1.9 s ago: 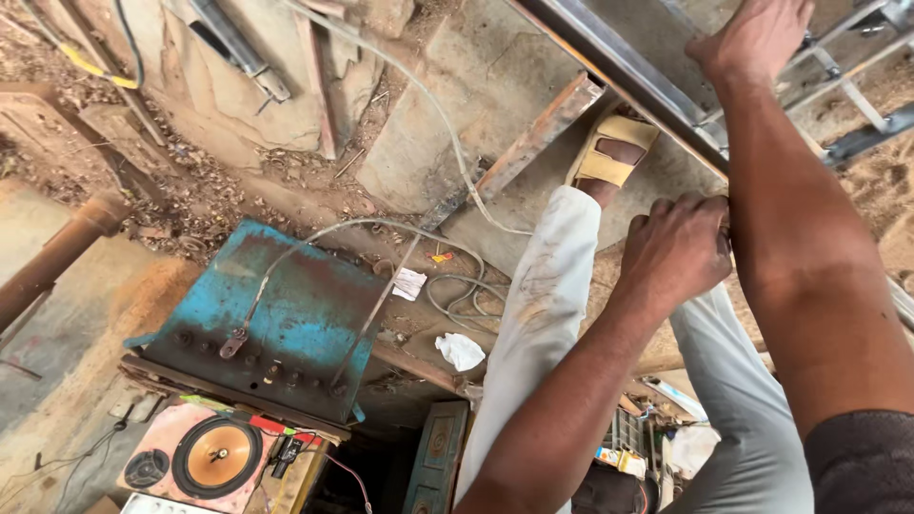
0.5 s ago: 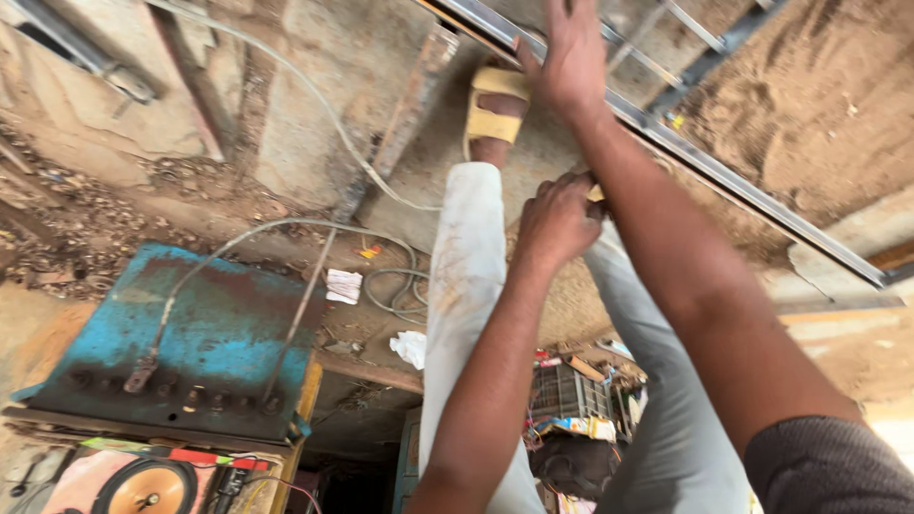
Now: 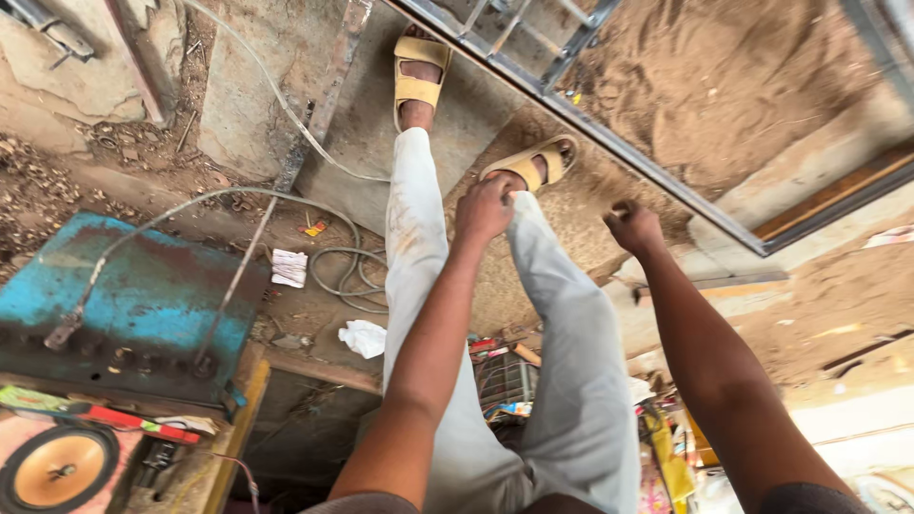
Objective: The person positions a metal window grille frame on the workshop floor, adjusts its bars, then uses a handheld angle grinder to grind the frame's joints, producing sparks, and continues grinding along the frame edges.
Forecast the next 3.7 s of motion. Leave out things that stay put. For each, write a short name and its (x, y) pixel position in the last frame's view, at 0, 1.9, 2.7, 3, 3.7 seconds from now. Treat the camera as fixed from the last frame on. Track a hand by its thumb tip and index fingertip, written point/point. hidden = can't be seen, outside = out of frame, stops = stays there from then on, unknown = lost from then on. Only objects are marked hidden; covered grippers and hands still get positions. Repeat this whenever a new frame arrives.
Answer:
steel grille gate panel: (883, 43) (883, 43) outside outside outside
left hand: (513, 193)/(508, 181) (668, 137)/(656, 129) (628, 207)/(614, 197) (746, 88)/(703, 84) unknown

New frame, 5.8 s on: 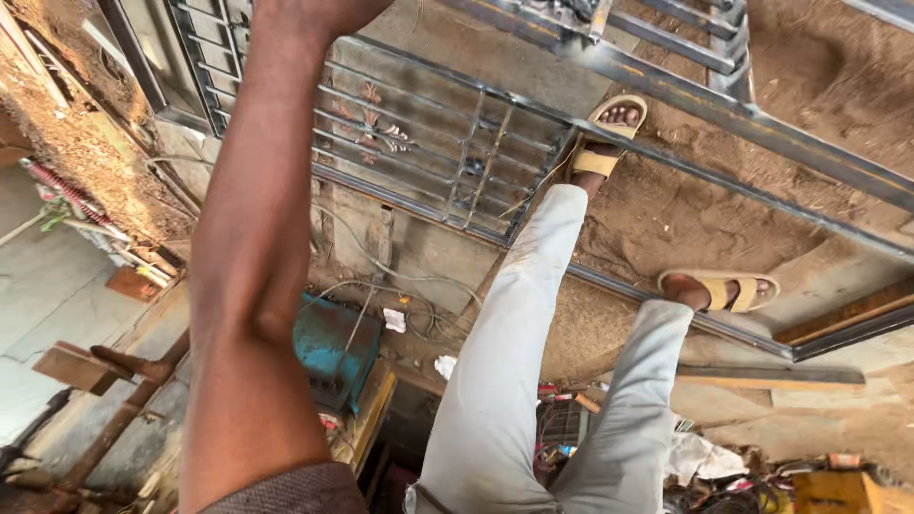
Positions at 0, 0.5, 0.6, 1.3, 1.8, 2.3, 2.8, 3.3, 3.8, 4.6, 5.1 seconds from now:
steel grille gate panel: hidden (596, 79) (599, 75) (591, 16) outside outside outside outside (517, 84) (767, 201) (638, 142)

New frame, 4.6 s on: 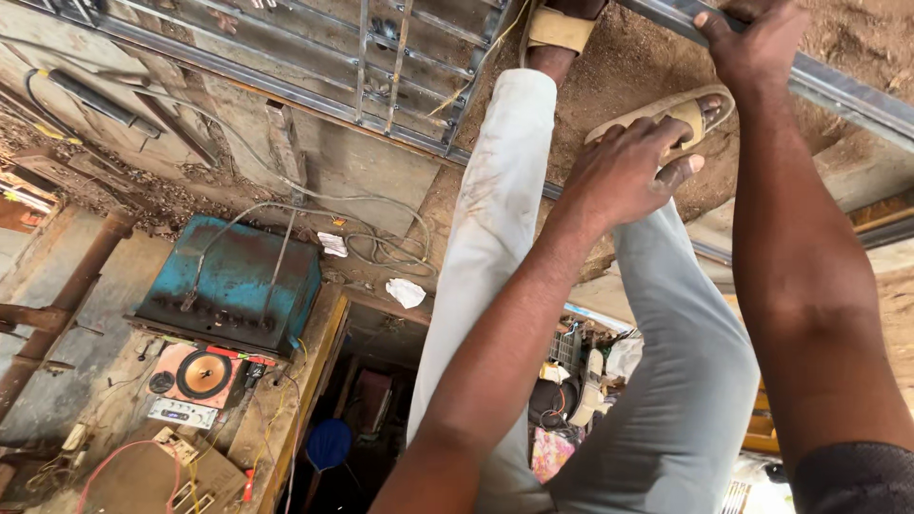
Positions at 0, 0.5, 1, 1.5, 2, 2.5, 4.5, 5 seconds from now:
steel grille gate panel: (807, 79) outside outside outside outside outside outside hidden
left hand: (697, 167)/(682, 133) (707, 155)/(698, 101) (711, 143)/(697, 106) (731, 113)/(717, 64) (701, 95)/(680, 56) (694, 122)/(674, 65) (653, 205)/(655, 169) (645, 205)/(644, 165)
right hand: (700, 4)/outside outside outside outside outside (631, 48)/outside (779, 57)/(762, 44) unknown

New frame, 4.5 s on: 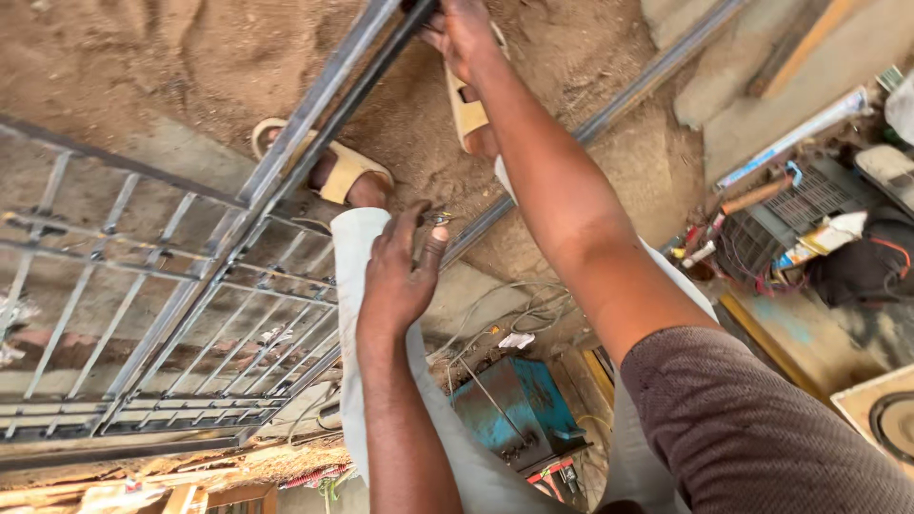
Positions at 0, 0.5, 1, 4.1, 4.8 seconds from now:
steel grille gate panel: (107, 257) hidden hidden (64, 404) (144, 383)
left hand: (442, 231)/(424, 202) (442, 233)/(421, 205) (462, 188)/(439, 164) (227, 394)/(222, 380) (452, 418)/(451, 406)

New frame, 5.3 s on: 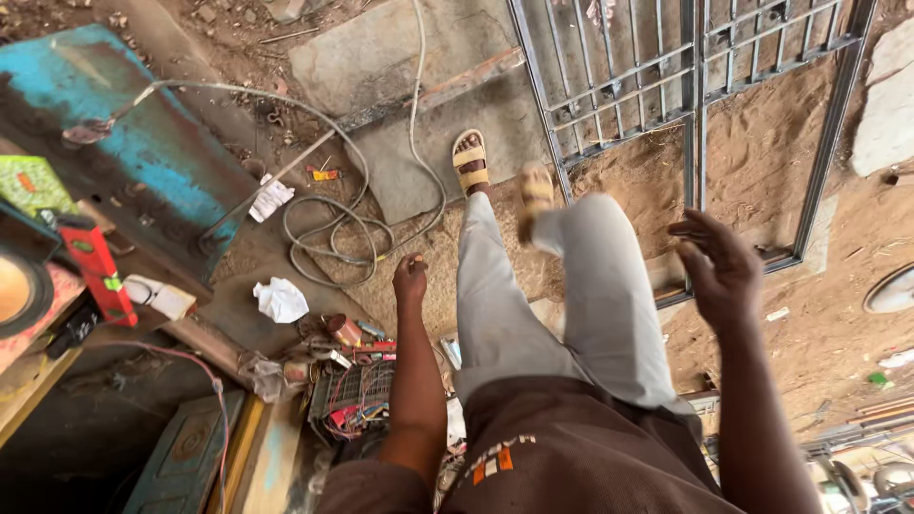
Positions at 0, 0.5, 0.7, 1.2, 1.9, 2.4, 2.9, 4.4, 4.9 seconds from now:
left hand: (421, 250)/(421, 248) (387, 186)/(384, 182) (333, 129)/(328, 126) outside outside outside outside outside outside
right hand: (686, 249)/(692, 221) (626, 221)/(620, 213) (575, 105)/(574, 92) outside outside outside outside outside outside

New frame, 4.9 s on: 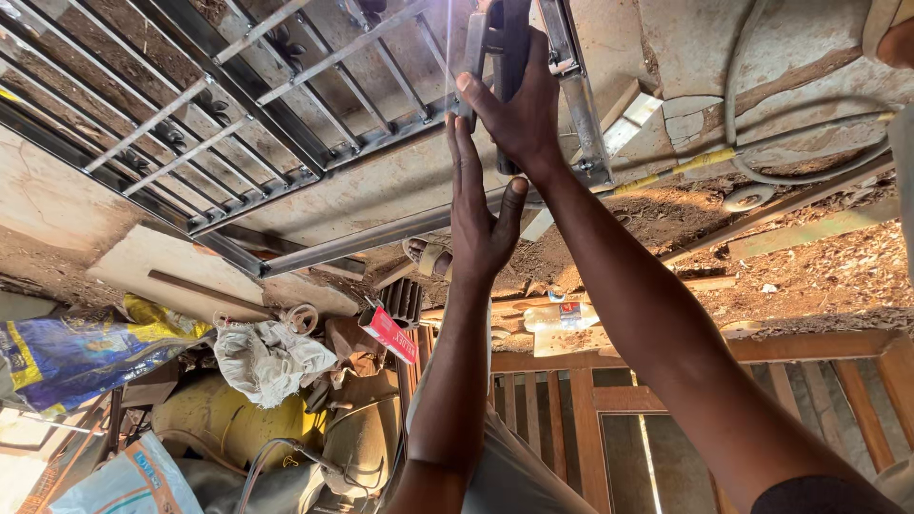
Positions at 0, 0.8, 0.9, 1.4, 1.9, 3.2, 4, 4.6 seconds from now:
welding electrode holder with cable: (503, 50) (495, 53) (495, 55) (495, 54) (495, 59) (494, 63) (494, 92) (497, 88)
left hand: (526, 177)/(454, 120) (519, 182)/(453, 126) (518, 183)/(454, 127) (518, 182)/(453, 127) (519, 184)/(455, 131) (505, 187)/(448, 144) (477, 227)/(471, 189) (490, 237)/(485, 200)
right hand: (464, 82)/(502, 31) (457, 82)/(507, 25) (456, 85)/(504, 25) (456, 86)/(510, 22) (457, 87)/(506, 29) (453, 107)/(502, 52) (486, 85)/(492, 67) (495, 80)/(499, 68)

